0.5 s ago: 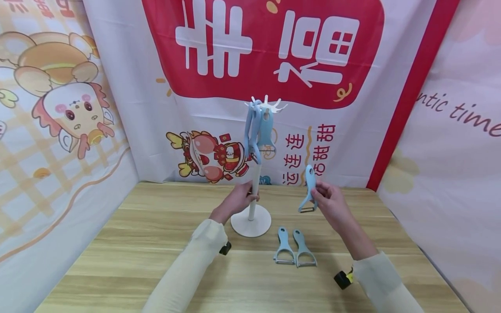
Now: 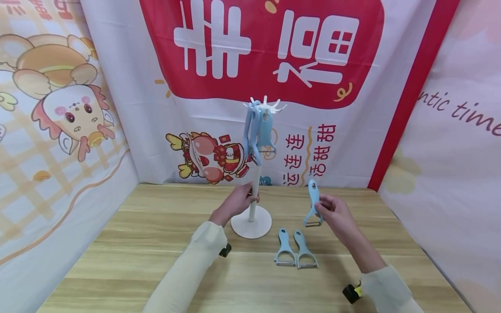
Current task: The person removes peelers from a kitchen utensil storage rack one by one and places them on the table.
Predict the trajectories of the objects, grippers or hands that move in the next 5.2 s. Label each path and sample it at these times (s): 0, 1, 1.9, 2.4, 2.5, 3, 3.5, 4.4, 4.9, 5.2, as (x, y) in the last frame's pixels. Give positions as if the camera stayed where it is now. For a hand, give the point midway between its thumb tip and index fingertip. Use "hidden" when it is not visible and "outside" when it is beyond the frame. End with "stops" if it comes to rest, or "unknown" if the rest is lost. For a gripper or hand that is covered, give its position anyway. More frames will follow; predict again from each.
light blue peeler: (315, 203) (316, 227) (318, 235) (321, 246) stops
right hand: (310, 200) (316, 228) (321, 236) (325, 239) (325, 238) (319, 211) (304, 184) (271, 144) (261, 132) (260, 136)

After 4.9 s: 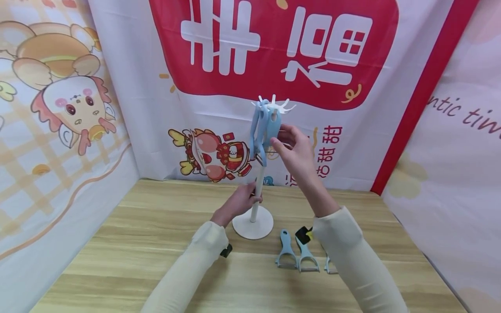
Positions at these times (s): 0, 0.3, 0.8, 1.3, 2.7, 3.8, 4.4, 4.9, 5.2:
light blue wide-handled peeler: (272, 134) (272, 134) (273, 131) (276, 131) (304, 156) (316, 179) (325, 196) (335, 208) (341, 214)
right hand: (269, 132) (267, 136) (270, 134) (272, 133) (299, 159) (310, 182) (320, 198) (330, 210) (335, 217)

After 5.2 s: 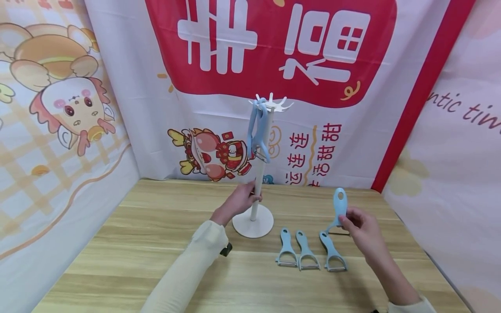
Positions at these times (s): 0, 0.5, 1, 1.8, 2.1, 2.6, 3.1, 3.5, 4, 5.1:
light blue wide-handled peeler: (340, 212) (348, 222) (354, 230) (354, 240) (352, 243) (352, 249) stops
right hand: (334, 215) (342, 224) (349, 232) (352, 240) (352, 242) (351, 245) (353, 246) (348, 236) (298, 207) (251, 189)

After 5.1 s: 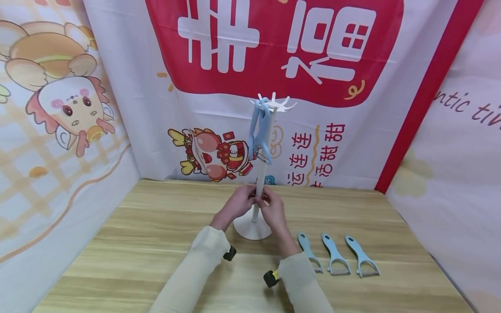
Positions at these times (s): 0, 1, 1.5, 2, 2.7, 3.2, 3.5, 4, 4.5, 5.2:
blue peeler: (262, 137) (262, 137) (262, 137) (262, 137) (261, 136) (257, 133) (254, 136) (249, 148) (242, 161) (232, 183)
left hand: (257, 194) (235, 182) (236, 151) (257, 133) (259, 135) (257, 132) (254, 134) (248, 147) (242, 160) (232, 182)

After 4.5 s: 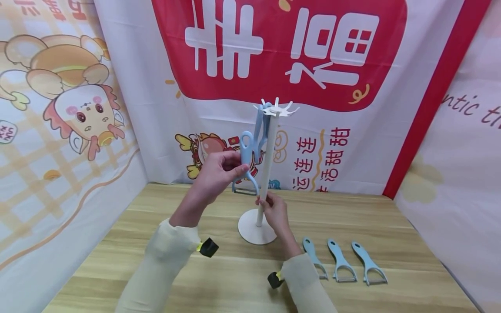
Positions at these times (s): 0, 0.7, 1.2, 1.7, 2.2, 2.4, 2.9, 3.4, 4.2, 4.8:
blue peeler: (247, 164) (236, 186) (229, 203) (221, 222) (219, 236) (219, 238) (218, 245) (217, 249) (215, 254) (214, 254)
left hand: (245, 163) (236, 185) (227, 200) (220, 219) (218, 234) (218, 237) (218, 244) (217, 249) (214, 251) (210, 244)

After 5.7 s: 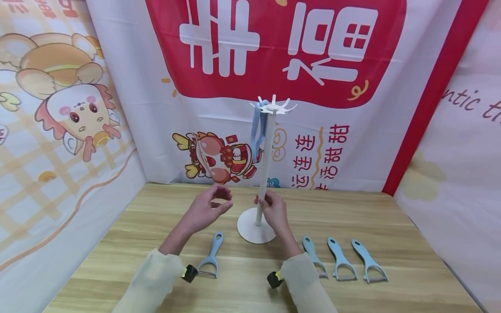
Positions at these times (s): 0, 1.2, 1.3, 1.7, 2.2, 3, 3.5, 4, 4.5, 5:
blue peeler: (254, 134) (254, 134) (254, 134) (255, 133) (253, 131) (242, 137) (236, 152) (229, 165) (218, 184) (211, 199)
left hand: (229, 197) (249, 136) (250, 133) (255, 131) (253, 130) (243, 136) (237, 153) (232, 167) (221, 184) (213, 199)

